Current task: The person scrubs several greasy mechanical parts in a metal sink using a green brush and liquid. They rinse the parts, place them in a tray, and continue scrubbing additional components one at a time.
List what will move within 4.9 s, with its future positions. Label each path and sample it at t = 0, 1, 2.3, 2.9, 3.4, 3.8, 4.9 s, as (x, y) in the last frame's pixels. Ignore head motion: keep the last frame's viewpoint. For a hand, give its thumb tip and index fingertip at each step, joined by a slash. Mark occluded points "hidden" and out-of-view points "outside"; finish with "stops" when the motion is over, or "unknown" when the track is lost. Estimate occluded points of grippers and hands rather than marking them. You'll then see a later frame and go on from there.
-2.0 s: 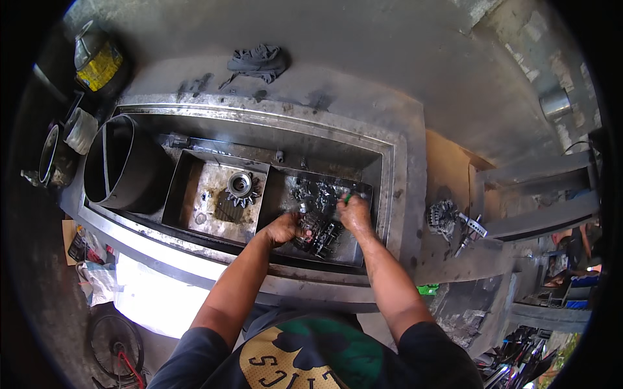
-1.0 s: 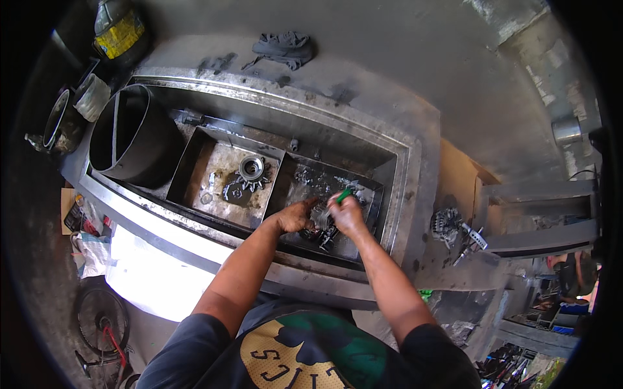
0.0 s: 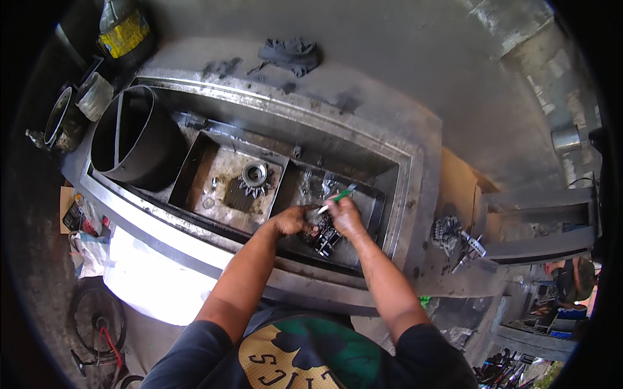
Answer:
green-handled brush: (332, 202) (335, 204) (326, 198) (351, 206) (341, 209) (352, 218) (340, 200)
dark alternator stator assembly: (322, 231) (345, 240) (325, 228) (328, 226) (339, 222) (320, 216) (218, 170)
left hand: (317, 233)/(317, 210) (311, 228)/(315, 206) (320, 224)/(310, 191) (310, 197)/(314, 196) (287, 175)/(311, 173) (287, 168)/(309, 170) (201, 152)/(223, 150)
right hand: (326, 203)/(330, 203) (335, 206)/(338, 208) (317, 199)/(321, 198) (351, 211)/(367, 201) (341, 224)/(349, 213) (352, 236)/(364, 224) (328, 349)/(329, 349)

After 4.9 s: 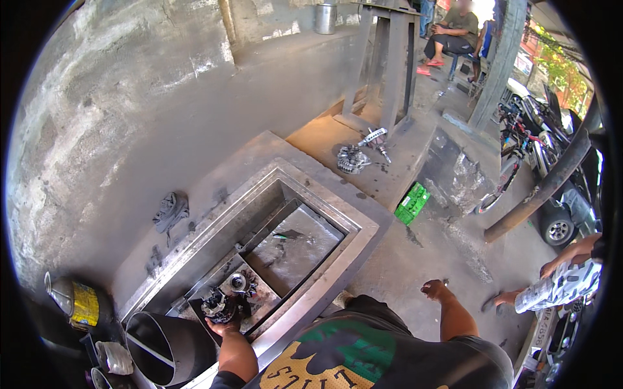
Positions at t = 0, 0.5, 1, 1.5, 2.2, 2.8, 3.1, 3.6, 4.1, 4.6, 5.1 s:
dark alternator stator assembly: (219, 305) (226, 306) (233, 306) stops
silver vented alternator housing: (351, 159) (351, 159) (351, 159) (351, 159) (351, 159) (338, 152) (301, 226) (282, 262) (280, 260) (290, 251) (289, 252)
left hand: (205, 318)/(213, 302) (213, 314)/(219, 303) (206, 318)/(208, 313) (274, 275)/(259, 264) (287, 276)/(275, 270) (292, 243)/(279, 242) (292, 220)/(283, 223) (294, 257)/(273, 267) (294, 257)/(277, 257) (301, 256)/(282, 255) (300, 255)/(279, 256)
right hand: (421, 289)/(422, 288) (426, 288)/(427, 291) (409, 247)/(415, 249) (294, 254)/(287, 244) (365, 165)/(367, 170) (360, 149)/(357, 152) (317, 212)/(315, 214) (309, 240)/(309, 241) (278, 255)/(282, 253) (292, 244)/(294, 242) (279, 241)/(279, 240)

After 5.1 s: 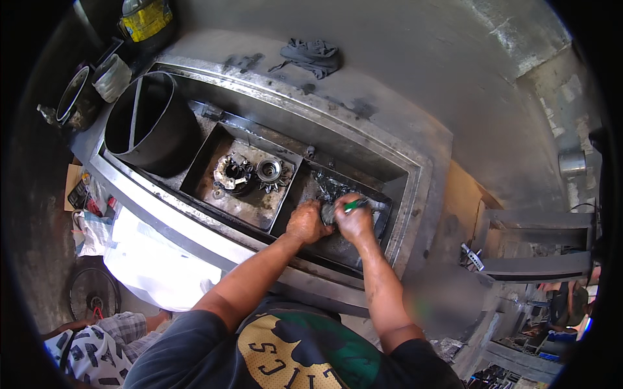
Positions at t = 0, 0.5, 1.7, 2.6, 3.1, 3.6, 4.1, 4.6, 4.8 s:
green-handled brush: (349, 207) (348, 203) (356, 206) (367, 208) (363, 204) (342, 209) (335, 204) (320, 214) (327, 205)
silver vented alternator housing: (328, 215) (326, 220) (328, 219) (331, 216) (333, 222) (323, 221) (323, 226) (321, 235) (321, 229)
left hand: (329, 230)/(319, 205) (319, 229)/(309, 205) (320, 233)/(305, 208) (316, 234)/(314, 204) (322, 230)/(312, 201) (315, 226)/(300, 204) (319, 231)/(307, 202) stops
right hand: (337, 203)/(338, 202) (338, 200)/(339, 199) (347, 204)/(348, 205) (355, 204)/(357, 204) (354, 200)/(356, 204) (334, 205)/(335, 206) (328, 203)/(330, 203) (314, 217)/(318, 214) (320, 203)/(323, 201)

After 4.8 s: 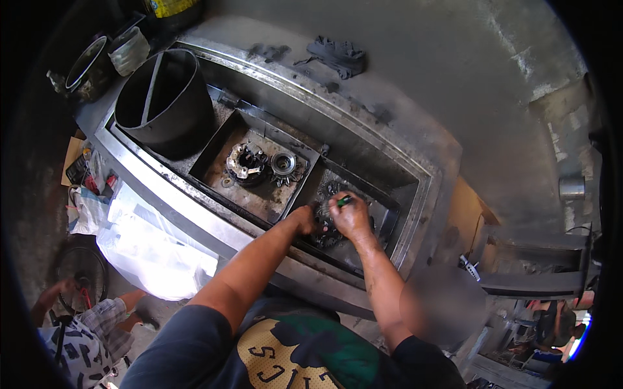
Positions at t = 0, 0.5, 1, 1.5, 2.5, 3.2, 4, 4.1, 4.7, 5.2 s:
green-handled brush: (340, 203) (350, 211) (367, 219) (338, 209) (377, 198) (351, 197) (346, 217) (357, 206) (364, 218) (357, 205)
silver vented alternator housing: (326, 228) (327, 227) (335, 228) (328, 229) (343, 211) (331, 214) (323, 230) (324, 225) (329, 226) (333, 221)
left hand: (325, 233)/(313, 203) (327, 220)/(313, 207) (334, 228)/(317, 204) (324, 223)/(315, 219) (335, 230)/(325, 206) (328, 225)/(321, 196) (318, 230)/(305, 221) (317, 228)/(304, 221) (331, 213)/(307, 212) (333, 225)/(308, 206)
right hand: (331, 200)/(334, 199) (340, 209)/(341, 207) (357, 220)/(359, 218) (330, 209)/(333, 206) (372, 193)/(373, 192) (341, 197)/(345, 197) (346, 215)/(347, 212) (350, 210)/(350, 207) (357, 214)/(359, 213) (346, 204)/(350, 205)

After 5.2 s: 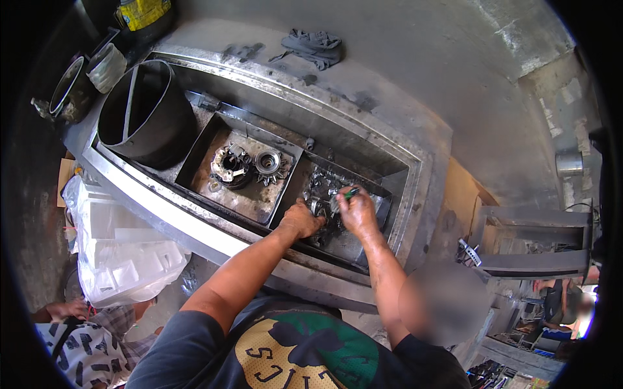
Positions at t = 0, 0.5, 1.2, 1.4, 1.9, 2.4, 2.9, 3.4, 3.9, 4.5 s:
left hand: (324, 219)/(297, 203) (321, 214)/(293, 200) (317, 214)/(292, 202) (318, 220)/(297, 207) (321, 231)/(321, 206) (317, 222)/(312, 191) (313, 224)/(306, 194) (304, 230)/(293, 194) (313, 214)/(296, 201) (309, 215)/(297, 200)
right hand: (334, 198)/(339, 198) (344, 189)/(347, 187) (339, 198)/(340, 195) (340, 196)/(340, 194) (334, 201)/(335, 202) (345, 211)/(348, 209) (342, 184)/(344, 185) (338, 196)/(341, 196) (344, 195)/(345, 192) (330, 204)/(329, 201)

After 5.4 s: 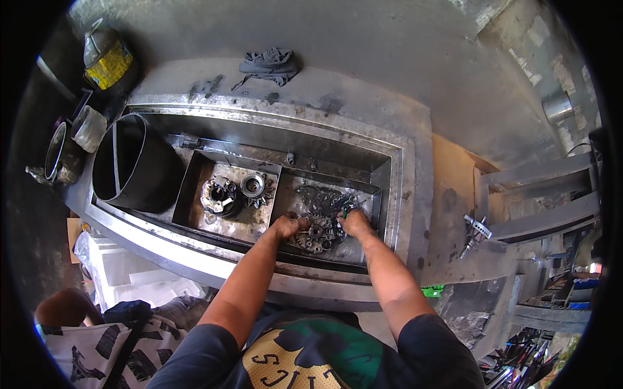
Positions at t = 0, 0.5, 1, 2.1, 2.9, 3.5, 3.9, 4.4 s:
green-handled brush: (345, 212) (333, 198) (339, 201) (351, 196) (333, 209) (342, 217) (347, 207) (348, 209)
silver vented alternator housing: (315, 234) (317, 229) (323, 224) (316, 217) (314, 232) stops
left hand: (309, 221)/(294, 218) (315, 229)/(294, 219) (326, 232)/(305, 217) (316, 228)/(296, 219) (310, 224)/(287, 214) (307, 224)/(288, 214) (305, 247)/(295, 233) (312, 244)/(300, 233)
right hand: (340, 215)/(342, 216) (323, 195)/(329, 198) (332, 202)/(337, 204) (342, 191)/(344, 192) (325, 209)/(326, 207) (333, 225)/(335, 225) (339, 203)/(340, 207) (342, 213)/(347, 216)

